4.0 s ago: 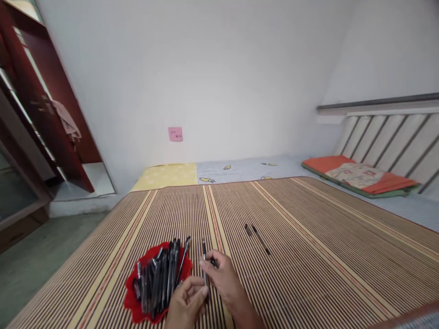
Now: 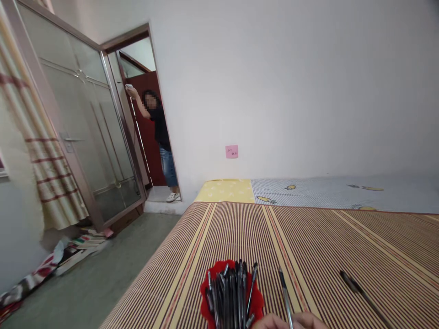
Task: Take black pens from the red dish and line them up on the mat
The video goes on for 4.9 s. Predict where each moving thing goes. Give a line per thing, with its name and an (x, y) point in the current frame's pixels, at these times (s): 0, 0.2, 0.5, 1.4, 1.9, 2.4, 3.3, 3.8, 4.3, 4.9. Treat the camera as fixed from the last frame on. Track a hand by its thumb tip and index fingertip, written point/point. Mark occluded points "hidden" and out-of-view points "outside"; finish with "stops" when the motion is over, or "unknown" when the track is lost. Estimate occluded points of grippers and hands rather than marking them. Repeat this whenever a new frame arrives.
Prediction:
black pen with clear barrel: hidden (287, 305) (299, 304) (303, 322) (367, 313) (367, 309) (370, 312) stops
black and clear pen cap: hidden outside outside outside hidden hidden hidden outside (387, 256) (331, 262)

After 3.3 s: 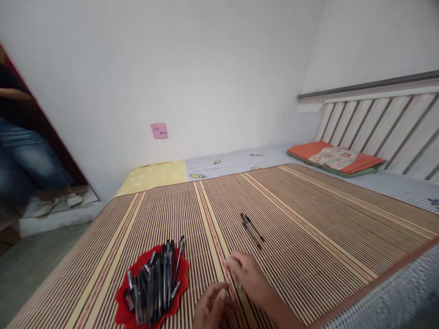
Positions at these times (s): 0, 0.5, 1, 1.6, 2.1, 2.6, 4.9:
black and clear pen cap: hidden (218, 281) (258, 200) (237, 215) (240, 220) stops
black pen with clear barrel: (178, 260) (178, 260) (178, 260) (178, 260) (178, 260) (178, 260) (197, 247)
black and clear pen cap: (182, 242) (182, 242) (182, 242) (182, 242) (182, 242) (182, 242) (207, 232)
right hand: (231, 256)/(237, 271) (215, 282)/(211, 281) (254, 202)/(255, 198) (237, 219)/(236, 216) (244, 212)/(245, 215) (239, 221)/(240, 219) (204, 230)/(208, 235)

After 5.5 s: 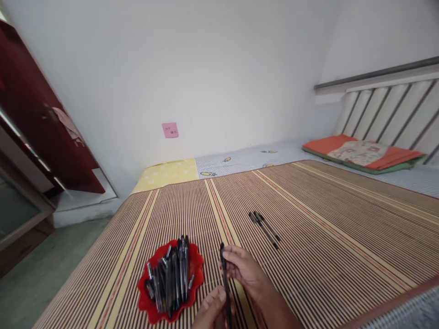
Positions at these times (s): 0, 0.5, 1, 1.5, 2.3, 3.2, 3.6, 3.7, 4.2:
black pen with clear barrel: (226, 281) (223, 281) (223, 286) (259, 240) (264, 237) stops
black and clear pen cap: (223, 253) (232, 249) (230, 257) (228, 267) stops
left hand: (226, 291)/(227, 299) (226, 290)/(225, 286) (224, 286)/(221, 283) (225, 284)/(223, 282) (224, 285)/(223, 283) (225, 283)/(223, 283) (224, 284)/(225, 287) (224, 284)/(225, 291) (222, 285)/(223, 292)
right hand: (221, 253)/(222, 256) (227, 251)/(230, 252) (220, 275)/(224, 279) (256, 238)/(254, 242) (264, 237)/(263, 234) (261, 236)/(262, 236) (252, 238)/(252, 243) (243, 247)/(243, 252) (231, 273)/(226, 263)

